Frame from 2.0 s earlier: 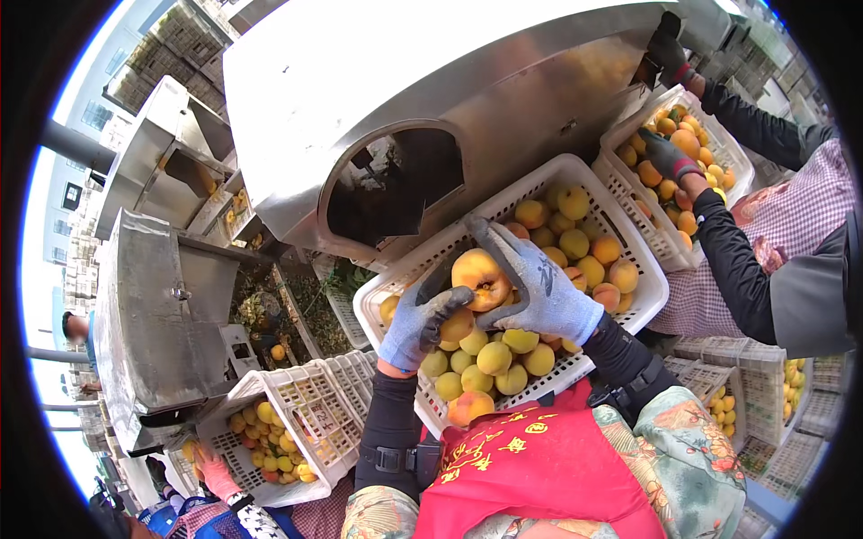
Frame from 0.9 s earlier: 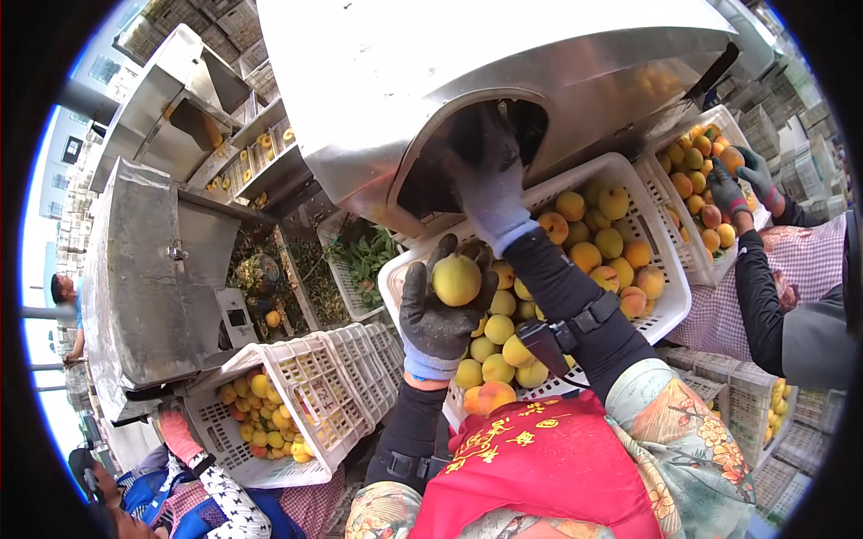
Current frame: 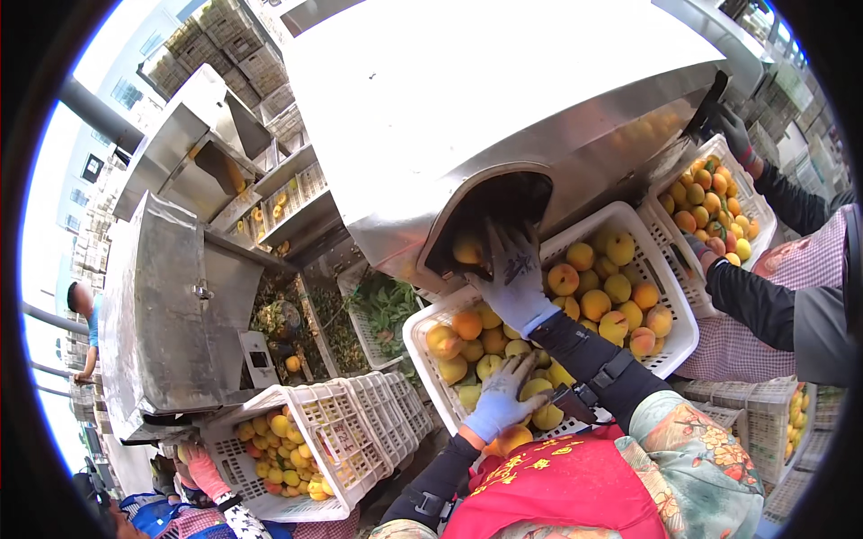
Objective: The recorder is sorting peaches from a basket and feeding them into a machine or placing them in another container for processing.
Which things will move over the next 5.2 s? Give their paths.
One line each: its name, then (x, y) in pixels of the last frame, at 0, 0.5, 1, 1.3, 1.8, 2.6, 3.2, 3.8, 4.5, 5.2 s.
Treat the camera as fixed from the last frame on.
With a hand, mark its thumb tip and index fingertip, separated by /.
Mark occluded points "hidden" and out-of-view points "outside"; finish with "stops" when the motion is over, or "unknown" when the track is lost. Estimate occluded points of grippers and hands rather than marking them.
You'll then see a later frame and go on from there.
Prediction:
orange-yellow peach: hidden hidden hidden (551, 285) (497, 271) hidden hidden hidden hidden hidden
yellow peach: hidden (527, 395) (516, 361) (538, 347) (487, 333) (468, 319) (475, 253) hidden hidden hidden
left hand: (542, 391)/(531, 354) (538, 413)/(533, 370) (513, 353)/(516, 337) (535, 326)/(538, 299) (503, 334)/(474, 297) (442, 318)/(462, 294) (524, 378)/(509, 348) (521, 392)/(527, 352) (503, 331)/(525, 328) (498, 349)/(490, 319)
right hand: (466, 272)/(482, 214) (556, 308)/(556, 279) (547, 286)/(529, 266) (552, 311)/(554, 257) (495, 308)/(518, 239) (479, 308)/(476, 247) (471, 278)/(502, 221) (564, 273)/(577, 243) (530, 351)/(521, 309) (512, 351)/(524, 279)

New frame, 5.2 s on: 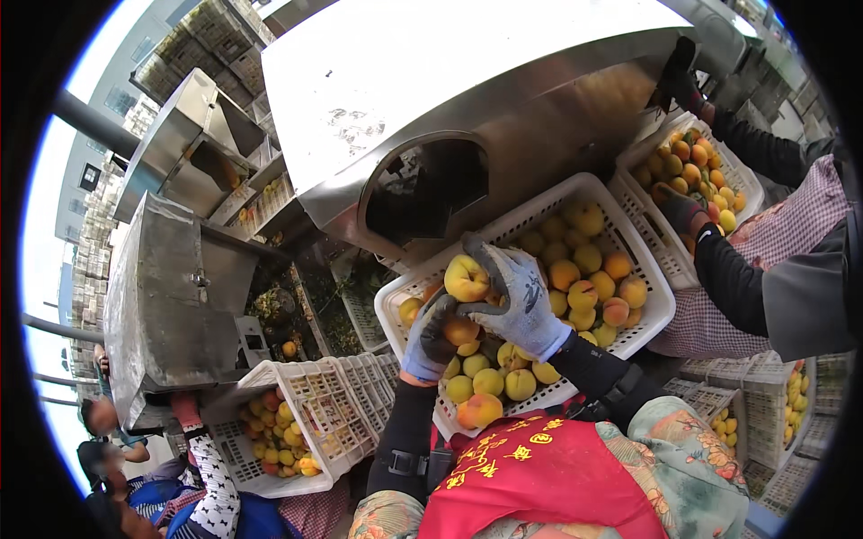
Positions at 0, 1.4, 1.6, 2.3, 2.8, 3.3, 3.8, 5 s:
yellow-green blushed peach: (460, 327) (447, 286) (450, 276) (411, 173) hidden hidden hidden hidden
yellow peach: hidden hidden hidden (518, 298) (529, 277) (453, 261) (431, 189) hidden
orange-yellow peach: hidden hidden hidden hidden (480, 343) (419, 305) (437, 307) hidden
left hand: (465, 314)/(457, 286) (419, 281)/(447, 262) (410, 264)/(450, 251) (478, 422)/(515, 398) (481, 351)/(483, 323) (396, 315)/(427, 270) (415, 314)/(430, 281) (479, 318)/(465, 296)
right hand: (471, 311)/(475, 240) (461, 315)/(455, 248) (452, 304)/(456, 240) (418, 185)/(417, 147) (534, 298)/(525, 254) (456, 292)/(455, 217) (432, 205)/(431, 160) (425, 200)/(425, 158)

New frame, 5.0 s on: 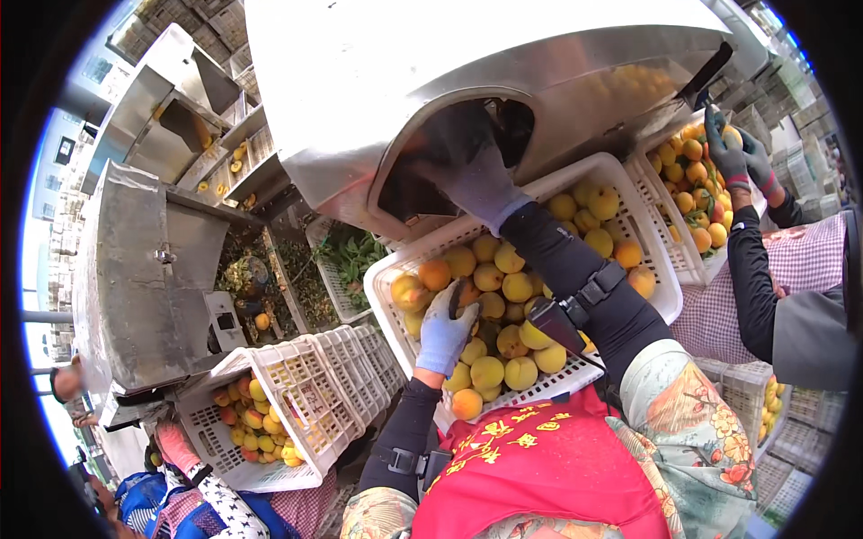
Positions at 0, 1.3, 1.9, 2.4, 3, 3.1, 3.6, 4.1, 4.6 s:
orange-yellow peach: hidden (497, 276) (440, 202) hidden hidden hidden hidden hidden hidden
yellow peach: hidden (454, 302) (419, 304) (436, 277) (439, 179) (416, 150) hidden hidden hidden
red-blushed peach with leaf: hidden hidden (576, 260) (576, 260) (576, 260) (576, 260) (566, 259) (498, 287) (450, 207)
yellow-green peach: hidden hidden hidden hidden hidden hidden (490, 330) (482, 322) (452, 302)
left hand: (475, 306)/(458, 280) (414, 302)/(467, 261) (367, 293)/(422, 261) (400, 288)/(432, 262) (499, 390)/(517, 359) (496, 391)/(515, 360) (487, 331)/(500, 307) (489, 304)/(474, 270) (418, 273)/(447, 254)
right hand: (426, 171)/(430, 121) (504, 297)/(510, 230) (435, 226)/(464, 160) (438, 311)/(446, 237) (436, 206)/(450, 145) (413, 178)/(425, 122) (570, 274)/(557, 243) (501, 312)/(509, 252) (447, 232)/(474, 164)

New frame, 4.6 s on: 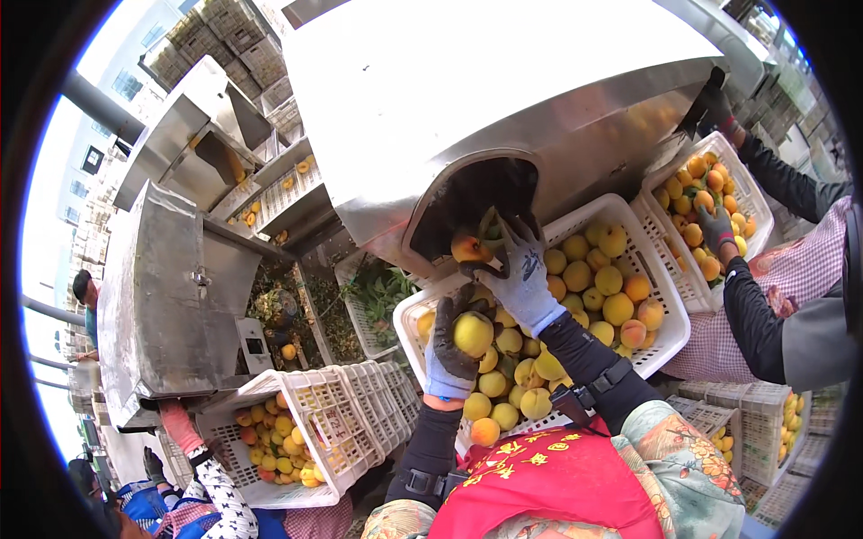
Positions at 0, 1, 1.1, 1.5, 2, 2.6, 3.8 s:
yellow-green peach: (473, 334) (473, 294) (462, 302) (469, 290) (464, 246) hidden hidden
left hand: (443, 307)/(470, 291) (452, 286)/(457, 272) (467, 297)/(465, 273) (450, 297)/(466, 269) (454, 308)/(468, 286) (528, 338)/(547, 318) (483, 323)/(467, 288)
right hand: (469, 271)/(492, 210) (475, 327)/(471, 257) (470, 332)/(469, 260) (480, 320)/(471, 247) (465, 275)/(481, 212) (595, 261)/(581, 229) (469, 301)/(492, 224)

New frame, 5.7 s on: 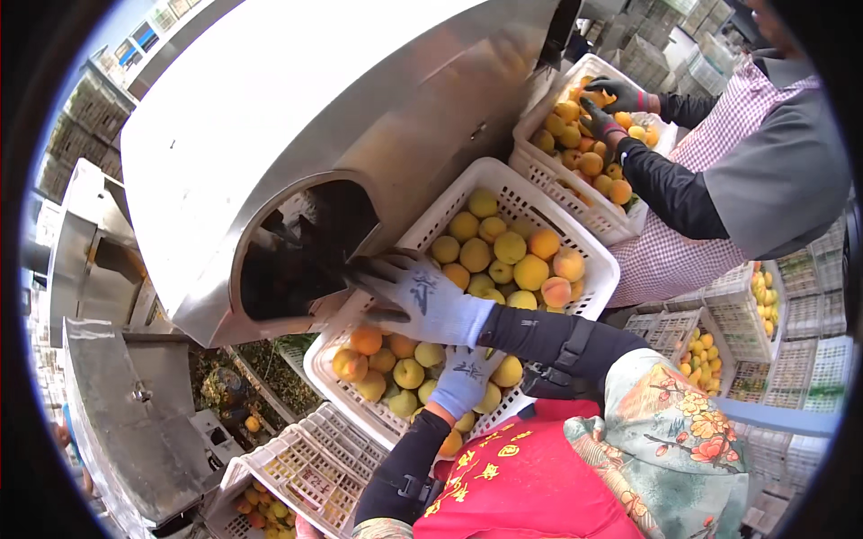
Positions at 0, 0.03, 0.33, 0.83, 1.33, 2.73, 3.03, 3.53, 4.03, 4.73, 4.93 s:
yellow-green peach: hidden hidden (497, 247) (393, 305) (341, 263) hidden hidden hidden hidden hidden hidden
orange blushed peach: hidden hidden (454, 333) (356, 339) (359, 356) hidden hidden hidden hidden hidden hidden
small yellow peach: hidden hidden hidden hidden hidden (404, 342) (427, 320) (418, 329) (345, 286) hidden hidden
large yellow peach: hidden hidden hidden hidden hidden (468, 365) (482, 379) (385, 365) (348, 353) (361, 336) (361, 330)
left hand: (483, 377)/(499, 347) (484, 378)/(501, 346) (464, 343)/(449, 318) (317, 354)/(375, 294) (325, 370)/(351, 334) (494, 403)/(509, 381) (490, 394)/(470, 354) (380, 379)/(387, 348) (361, 372)/(336, 337) (324, 344)/(365, 312) (338, 350)/(366, 311)
right hand: (379, 306)/(361, 257) (406, 309)/(386, 263) (501, 263)/(494, 227) (417, 341)/(392, 279) (349, 292)/(348, 223) (360, 286)/(349, 244) (439, 334)/(413, 303) (436, 343)/(396, 312) (362, 308)/(344, 245) (379, 375)/(346, 304) (374, 363)/(355, 285)

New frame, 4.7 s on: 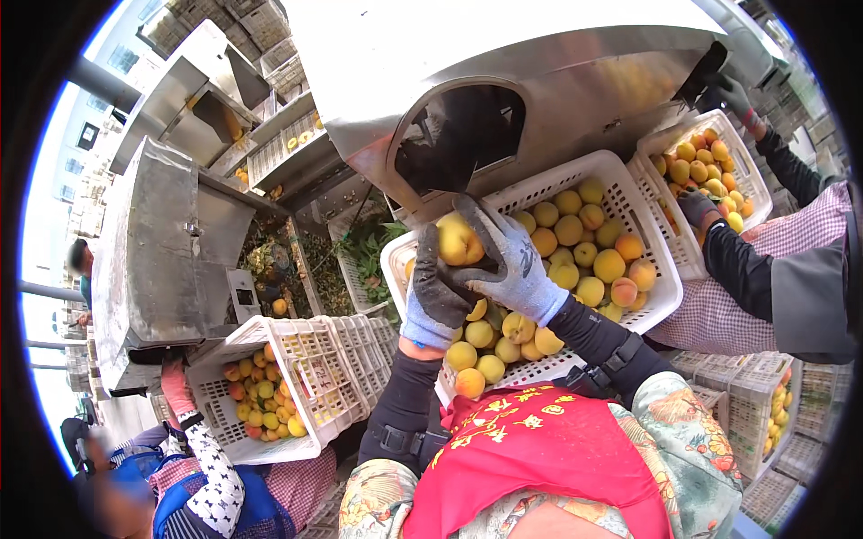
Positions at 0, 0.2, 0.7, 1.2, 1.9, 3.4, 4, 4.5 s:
large yellow peach: (460, 239) (463, 232) (442, 136) hidden hidden hidden hidden hidden
pale yellow peach: hidden hidden hidden (542, 270) (487, 256) hidden hidden hidden
yellow peach with leaf: hidden hidden hidden (506, 269) (438, 267) (441, 251) (459, 244) (472, 241)
left hand: (422, 232)/(469, 223) (433, 242)/(471, 221) (509, 313)/(506, 278) (516, 273)/(505, 257) (411, 273)/(462, 232) (415, 256)/(446, 237) (440, 248)/(442, 216) (476, 255)/(469, 219)
right hand: (458, 279)/(465, 201) (460, 267)/(481, 188) (441, 161)/(457, 107) (574, 290)/(545, 264) (501, 276)/(499, 219) (445, 152)/(457, 107) (462, 271)/(463, 200) (486, 237)/(482, 206)

